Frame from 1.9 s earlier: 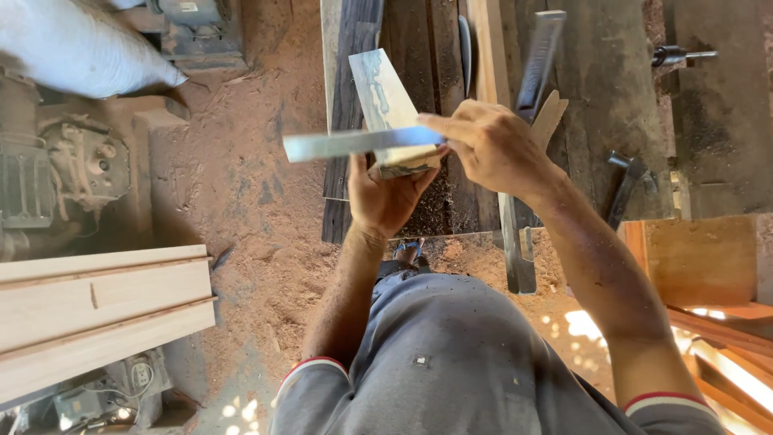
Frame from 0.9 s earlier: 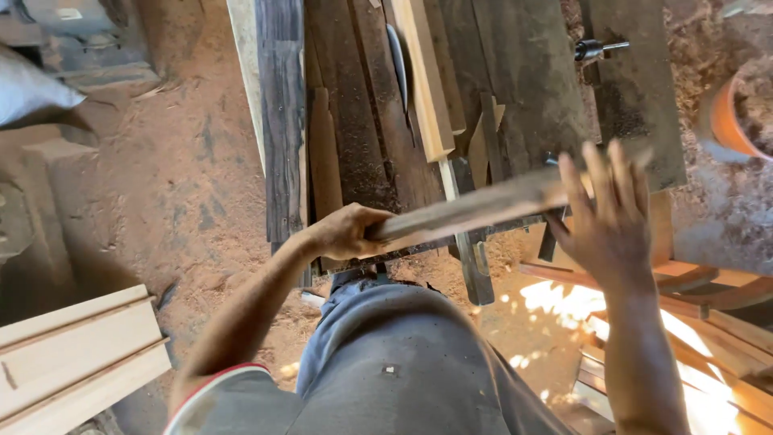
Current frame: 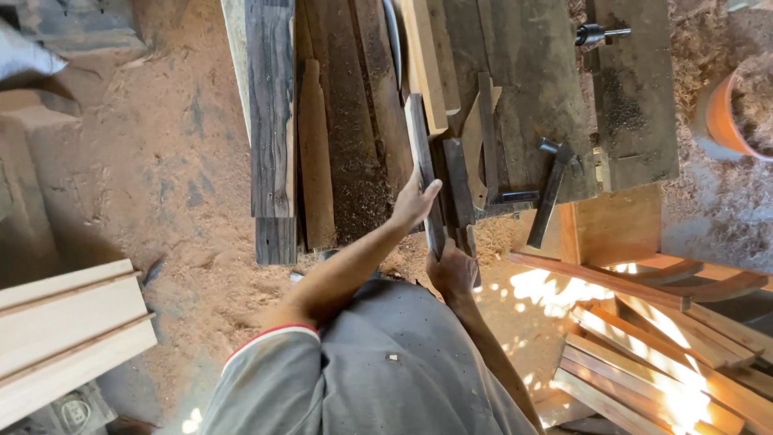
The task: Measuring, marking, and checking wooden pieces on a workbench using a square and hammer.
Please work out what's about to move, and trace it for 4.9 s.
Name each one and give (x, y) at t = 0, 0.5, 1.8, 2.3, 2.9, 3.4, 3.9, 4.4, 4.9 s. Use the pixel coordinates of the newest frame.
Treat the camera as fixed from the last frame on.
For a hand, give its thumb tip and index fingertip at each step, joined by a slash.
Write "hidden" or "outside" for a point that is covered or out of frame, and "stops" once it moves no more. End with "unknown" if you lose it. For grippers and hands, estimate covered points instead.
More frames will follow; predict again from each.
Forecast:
short two-tone board with dark streaks: (425, 175) (427, 183) (419, 164) (418, 163) (420, 170) (416, 158) (414, 153) (414, 148) (411, 137)
left hand: (440, 182)/(418, 160) (429, 173)/(413, 147) (426, 154)/(406, 127) (421, 154)/(406, 130) (426, 175)/(413, 155) (424, 160)/(408, 141) (422, 153)/(405, 135) (423, 148)/(405, 130) (420, 137)/(402, 118)
right hand: (433, 250)/(444, 251) (434, 285)/(447, 249) (429, 266)/(435, 234) (427, 263)/(438, 233) (433, 273)/(439, 246) (428, 263)/(435, 234) (429, 255)/(435, 226) (429, 250)/(436, 224) (426, 241)/(433, 213)

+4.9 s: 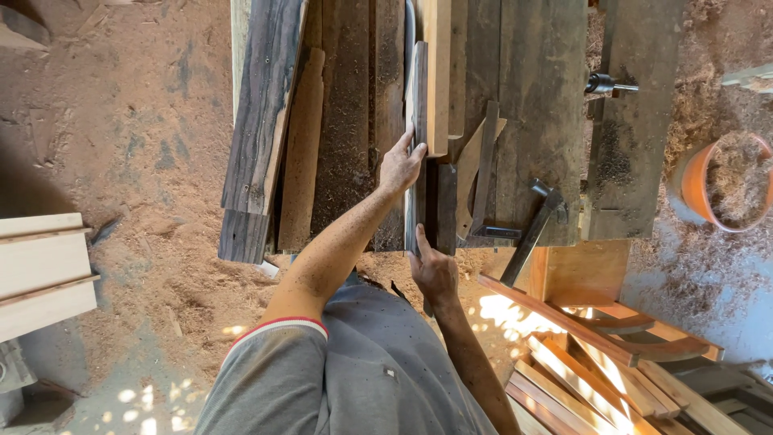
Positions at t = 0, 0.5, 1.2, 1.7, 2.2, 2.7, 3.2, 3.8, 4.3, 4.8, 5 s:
short two-tone board with dark streaks: (415, 145) (414, 136) (410, 177) (404, 127) (408, 75) (406, 172) (412, 251) (473, 273) (419, 226) (414, 214) (414, 208)
left hand: (424, 146)/(409, 123) (422, 140)/(407, 116) (415, 178)/(403, 152) (407, 135)/(396, 108) (407, 143)/(398, 116) (409, 241)/(394, 208) (398, 291)/(427, 265) (452, 281)/(469, 227) (432, 206)/(404, 209) (416, 219)/(404, 191) (416, 209)/(403, 184)
right hand: (411, 253)/(423, 227) (406, 241)/(422, 213) (401, 278)/(415, 252) (394, 236)/(407, 211) (398, 193)/(409, 167) (396, 280)/(408, 259) (437, 347)/(443, 319) (524, 353)/(540, 337) (406, 345)/(440, 309) (410, 323)/(414, 310) (412, 316)/(415, 302)

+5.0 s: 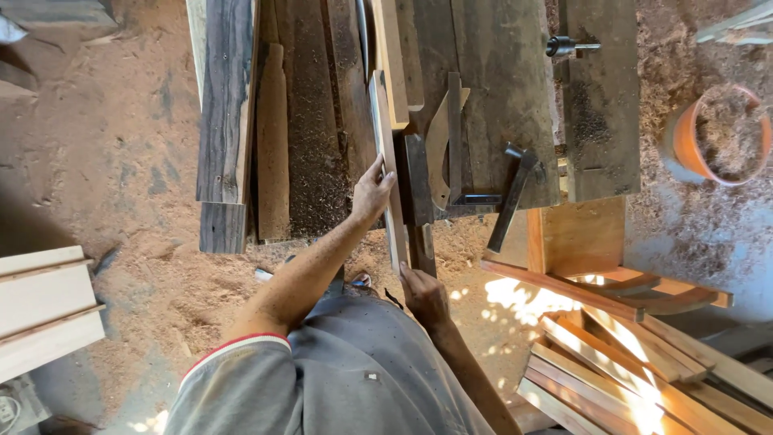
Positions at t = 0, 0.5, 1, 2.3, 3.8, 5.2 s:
metal try square: (455, 145) (455, 145) (455, 145) (455, 145) (464, 143) (480, 137)
short two-tone board with dark streaks: (389, 173) (384, 146) (380, 118) (373, 56) (378, 48) (368, 47)
curved wooden push stick: (437, 145) (437, 145) (437, 145) (437, 145) (437, 145) (401, 175)
left hand: (392, 176)/(378, 154) (389, 150)/(376, 129) (389, 122)/(373, 107) (387, 164)/(387, 127) (381, 143)/(382, 102) (382, 145)/(384, 105)
right hand: (401, 276)/(401, 263) (401, 250)/(400, 240) (401, 217)/(398, 208) (436, 157)/(448, 150) (452, 185)/(475, 162) (406, 230)/(424, 196)

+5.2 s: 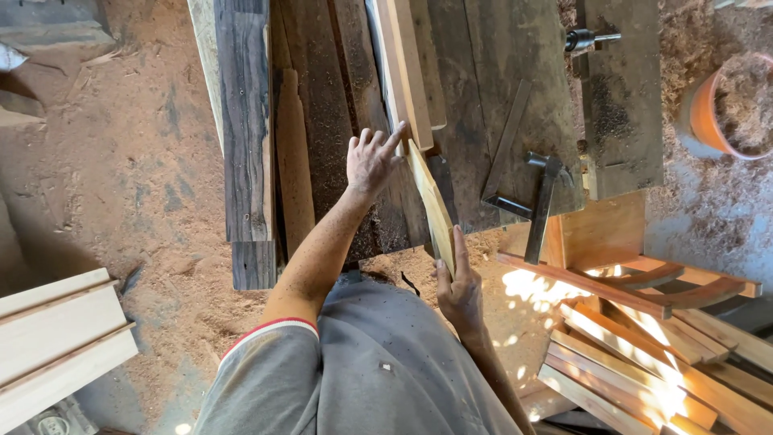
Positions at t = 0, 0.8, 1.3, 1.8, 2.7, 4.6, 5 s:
short two-tone board with dark streaks: (389, 66) (398, 29) (383, 47) (384, 17) (381, 12) outside outside
curved wooden push stick: (434, 208) (430, 171) (415, 175) (411, 148) (404, 135) (397, 50) (394, 16)
right hand: (441, 261)/(458, 227) (435, 231)/(454, 199) (419, 244)/(436, 213) (414, 217)/(430, 185) (407, 202)/(423, 170) (401, 112)/(416, 73) (400, 78)/(415, 34)

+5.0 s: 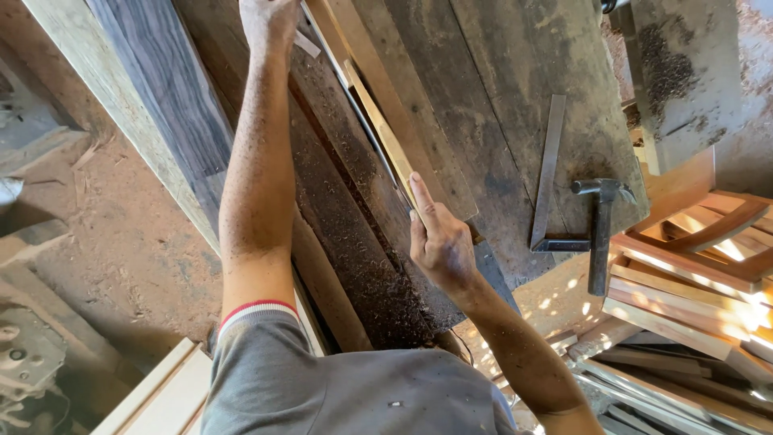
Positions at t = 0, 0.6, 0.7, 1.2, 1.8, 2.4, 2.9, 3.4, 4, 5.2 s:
metal try square: (546, 179) (546, 179) (546, 179) (546, 179) (551, 183) (569, 192) (413, 309) (326, 371) (334, 361) (550, 365)
short two-tone board with dark streaks: (321, 30) (317, 10) (311, 9) (249, 24) (255, 199) (269, 216) (291, 249) (292, 271) (280, 239) (274, 250)
curved wooden push stick: (382, 130) (486, 165) (503, 198) (508, 222) stops
left hand: outside outside outside (239, 50)/(252, 40) (224, 245)/(259, 188) (210, 269)/(262, 193) (266, 282)/(295, 244) (268, 292)/(296, 271) (239, 277)/(276, 223) (323, 290)/(261, 278)
right hand: (415, 212)/(422, 173) (487, 240)/(507, 215) (494, 258)/(514, 233) (514, 242)/(520, 229) (526, 207)/(545, 195) (543, 217)/(556, 205) (458, 282)/(448, 278) (389, 325)/(350, 340) (446, 340)/(423, 357) (554, 354)/(583, 369)

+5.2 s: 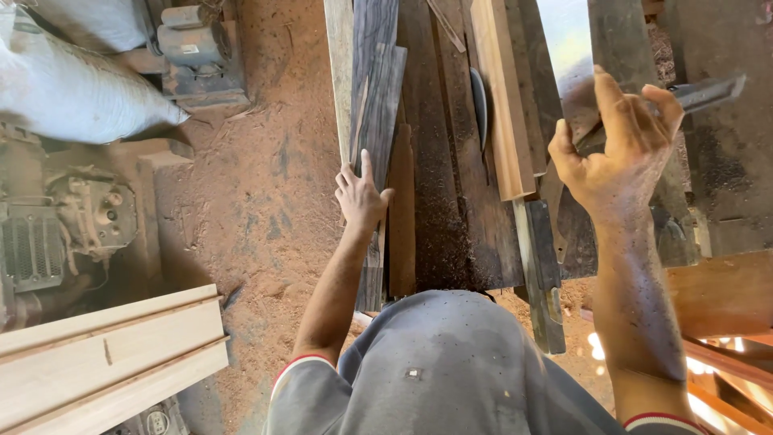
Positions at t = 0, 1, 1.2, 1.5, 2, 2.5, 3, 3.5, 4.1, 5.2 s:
metal try square: (577, 79) (381, 154) (382, 149) (435, 63) (438, 85) (431, 77) (506, 99) (497, 120) (427, 143) (394, 88)
short two-tone board with dark streaks: (378, 133) (381, 122) (382, 121) (411, 190) (464, 236) (458, 228) (388, 171) (427, 183) (440, 207) (440, 207)
short board with one dark and one pale face: (361, 127) (361, 127) (361, 127) (361, 127) (361, 127) (361, 127) (361, 127) (361, 127) (371, 153) (389, 195)
left hand: (391, 190)/(356, 154) (353, 135)/(385, 119) (353, 137)/(385, 120) (373, 208)/(426, 195) (412, 268)/(490, 250) (410, 252)/(459, 238) (398, 248)/(382, 210) (424, 233)/(406, 201) (348, 176)/(384, 165) (350, 224)/(413, 201)
right hand: (581, 125)/(600, 88) (450, 142)/(413, 134) (453, 137)/(419, 127) (497, 72)/(472, 60) (494, 75)/(464, 70) (494, 74)/(471, 67) (530, 145)/(537, 112) (526, 171)/(531, 136) (480, 173)/(470, 141) (456, 94)/(434, 83)

